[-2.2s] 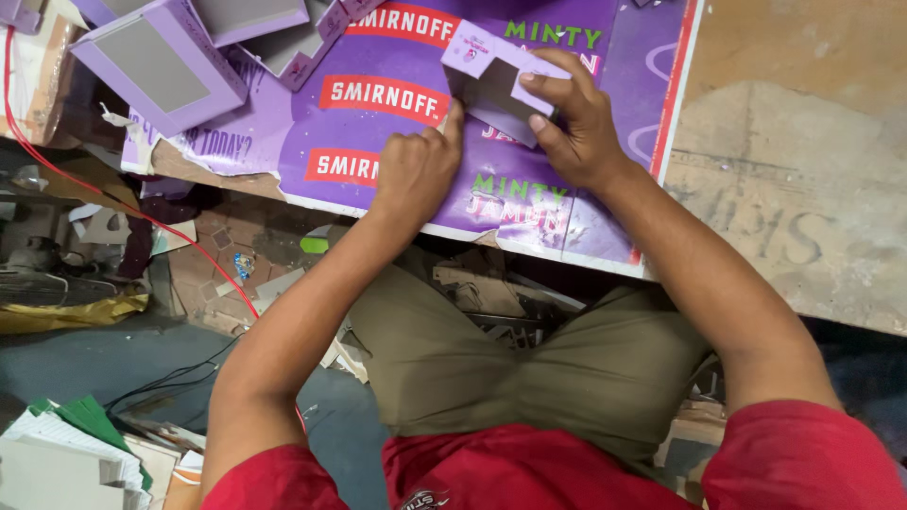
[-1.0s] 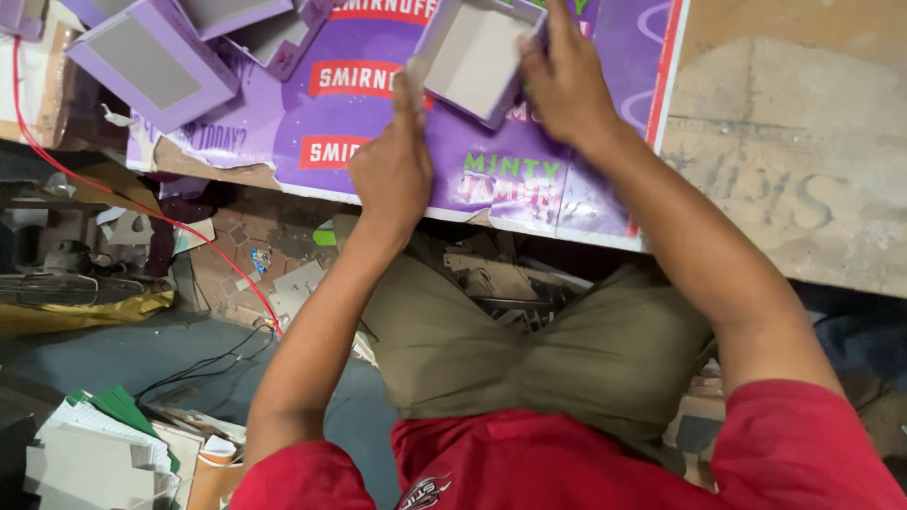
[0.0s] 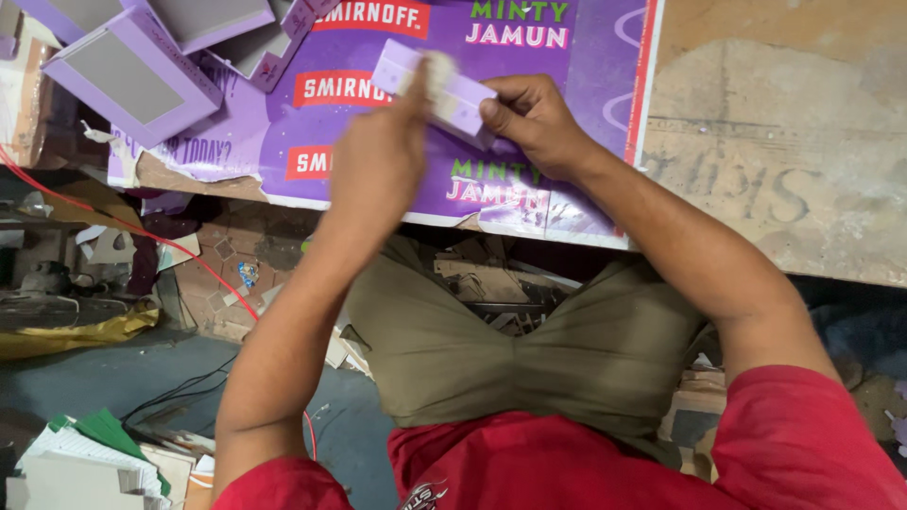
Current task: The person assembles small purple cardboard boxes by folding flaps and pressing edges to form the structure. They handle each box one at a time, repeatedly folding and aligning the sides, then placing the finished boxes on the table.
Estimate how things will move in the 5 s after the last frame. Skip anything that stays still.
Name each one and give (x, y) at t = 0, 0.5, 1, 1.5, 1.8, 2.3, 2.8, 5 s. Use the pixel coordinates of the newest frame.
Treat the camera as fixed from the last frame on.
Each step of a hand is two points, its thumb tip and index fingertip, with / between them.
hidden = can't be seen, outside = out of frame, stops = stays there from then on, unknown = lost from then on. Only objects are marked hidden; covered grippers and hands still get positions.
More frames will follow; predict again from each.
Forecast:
flat wooden creasing stick: (438, 82) (323, 85) (354, 91) (401, 110) (462, 178) (441, 136) (422, 116) hidden
left hand: (426, 110)/(425, 57) (316, 94)/(318, 60) (349, 116)/(342, 69) (384, 144)/(390, 94) (437, 205)/(454, 158) (430, 160)/(432, 120) (403, 144)/(407, 101) (303, 16)/(298, 35)
right hand: (485, 110)/(464, 109) (483, 120)/(466, 109) (444, 168)/(459, 81) (452, 164)/(476, 102) (446, 164)/(477, 97) (450, 161)/(476, 99) (456, 157)/(477, 110) (451, 166)/(446, 61)

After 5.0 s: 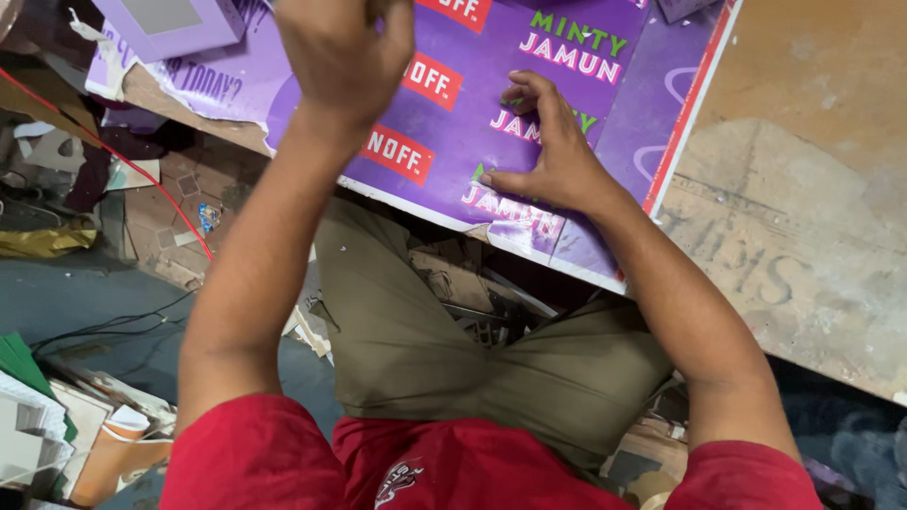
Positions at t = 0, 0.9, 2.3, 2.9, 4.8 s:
flat wooden creasing stick: hidden (444, 87) hidden (477, 71) (482, 51)
left hand: outside/(389, 13) (455, 96)/(458, 78) (491, 91)/(487, 96) (487, 79)/(492, 63) (480, 100)/(477, 81)
right hand: (489, 179)/(515, 76) (512, 136)/(546, 56) (527, 118)/(535, 98) (523, 321)/(508, 299) (880, 182)/outside

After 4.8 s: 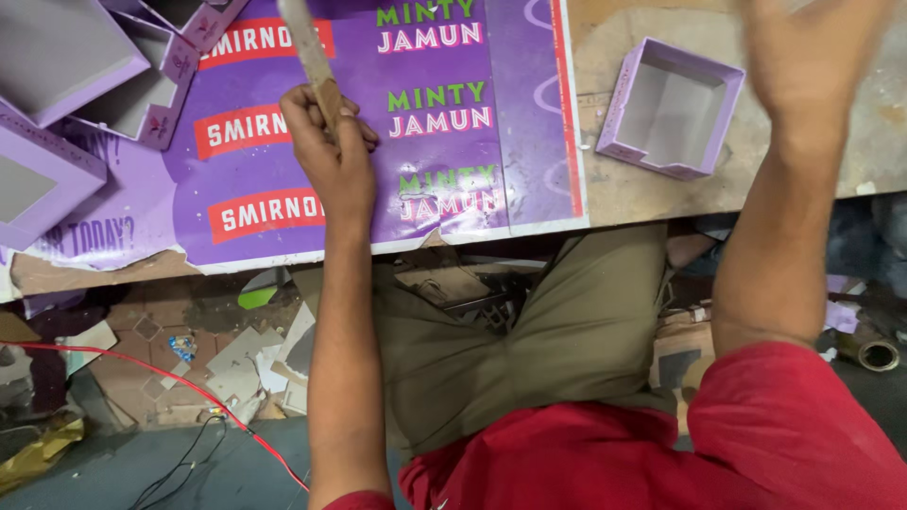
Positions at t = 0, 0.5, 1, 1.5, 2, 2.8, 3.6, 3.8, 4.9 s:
small purple cardboard box: (670, 109) (572, 81) (517, 16) (430, 29) (413, 53) (400, 49) (395, 51) (400, 53) (393, 103)
flat wooden creasing stick: (313, 60) (322, 63) (248, 86) (389, 114) hidden hidden (350, 105) (346, 107) (311, 130)
left hand: (339, 108)/(326, 92) (345, 110)/(332, 95) (296, 125)/(276, 111) (377, 174)/(365, 133) (349, 147)/(357, 82) (420, 167)/(428, 111) (346, 132)/(352, 78) (358, 146)/(366, 83) (316, 164)/(275, 107)
right hand: (742, 8)/outside (620, 68)/outside outside (479, 51)/(460, 1) (443, 88)/(435, 49) (427, 103)/(426, 50) (421, 96)/(420, 55) (421, 99)/(423, 57) (451, 121)/(430, 102)

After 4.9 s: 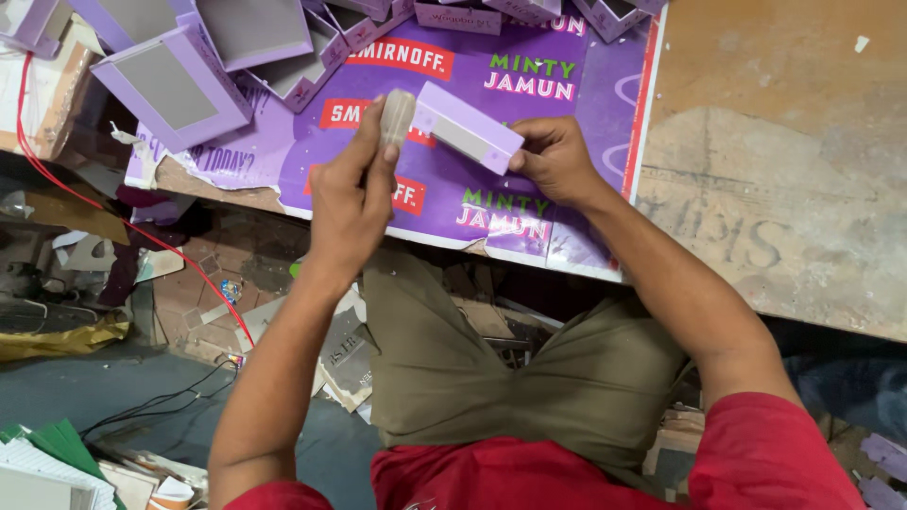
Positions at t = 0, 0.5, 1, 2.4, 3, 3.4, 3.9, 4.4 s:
small purple cardboard box: (465, 127) (459, 141) (443, 125) (446, 132) (443, 139) (441, 139) (450, 136) (435, 117)
flat wooden creasing stick: (395, 122) (420, 93) (490, 143) (486, 189) (471, 176) (447, 170) (358, 152) (397, 170)
left hand: (389, 147)/(377, 97) (411, 119)/(409, 79) (470, 160)/(478, 119) (472, 208)/(481, 181) (470, 201)/(458, 162) (439, 205)/(427, 160) (381, 165)/(345, 127) (391, 182)/(385, 163)
right hand: (506, 156)/(495, 140) (496, 152)/(474, 148) (495, 156)/(481, 161) (469, 198)/(466, 95) (471, 214)/(469, 106) (466, 204)/(467, 115) (465, 197)/(480, 104) (506, 137)/(547, 59)

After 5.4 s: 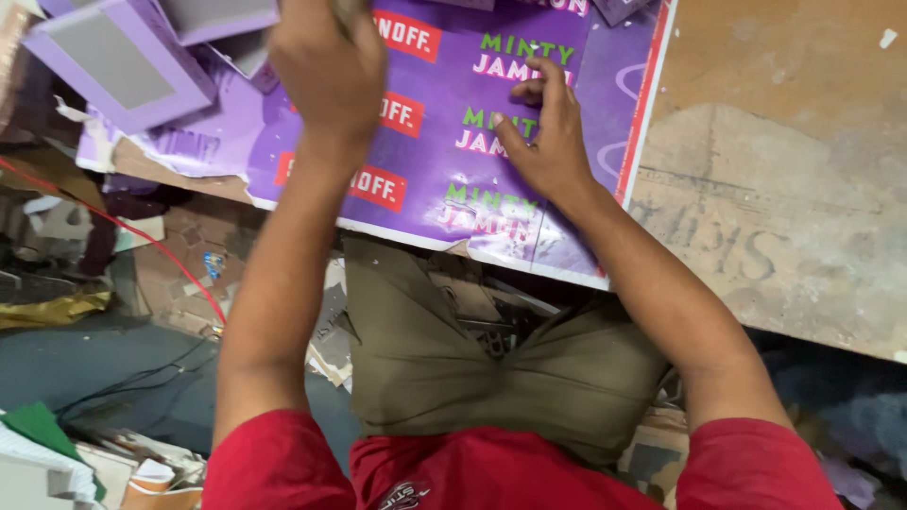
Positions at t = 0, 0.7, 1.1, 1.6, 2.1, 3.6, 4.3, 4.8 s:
flat wooden creasing stick: (347, 14) (496, 134) (476, 73) (492, 21) (468, 41) (506, 54) (512, 82) (520, 78)
left hand: (350, 5)/outside (473, 141)/(481, 89) (493, 58)/(484, 32) (495, 33)/(488, 39) (507, 50)/(505, 46) (504, 81)/(493, 46) (504, 102)/(484, 41) (492, 87)/(475, 33)
right hand: (501, 118)/(531, 60) (501, 122)/(515, 79) (506, 120)/(512, 87) (505, 119)/(514, 88) (507, 120)/(515, 89) (516, 117)/(514, 102) (516, 118)/(518, 104) (519, 115)/(518, 96)

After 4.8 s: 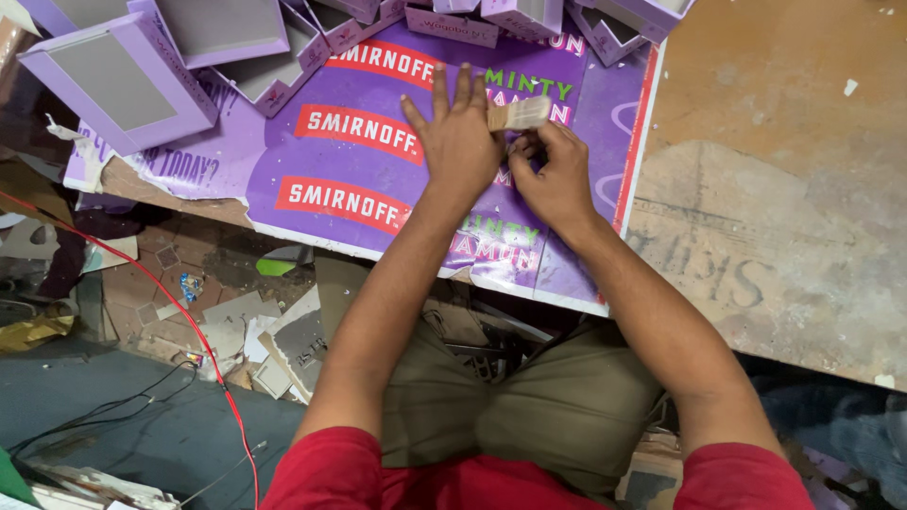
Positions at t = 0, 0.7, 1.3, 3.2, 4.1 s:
small purple cardboard box: hidden (894, 201) (894, 201) hidden (678, 150)
flat wooden creasing stick: (517, 115) (530, 121) (524, 115) (537, 150) (603, 134)
left hand: (491, 124)/(474, 74) (498, 133)/(476, 82) (484, 134)/(468, 78) (468, 138)/(482, 67) (581, 145)/(585, 114)

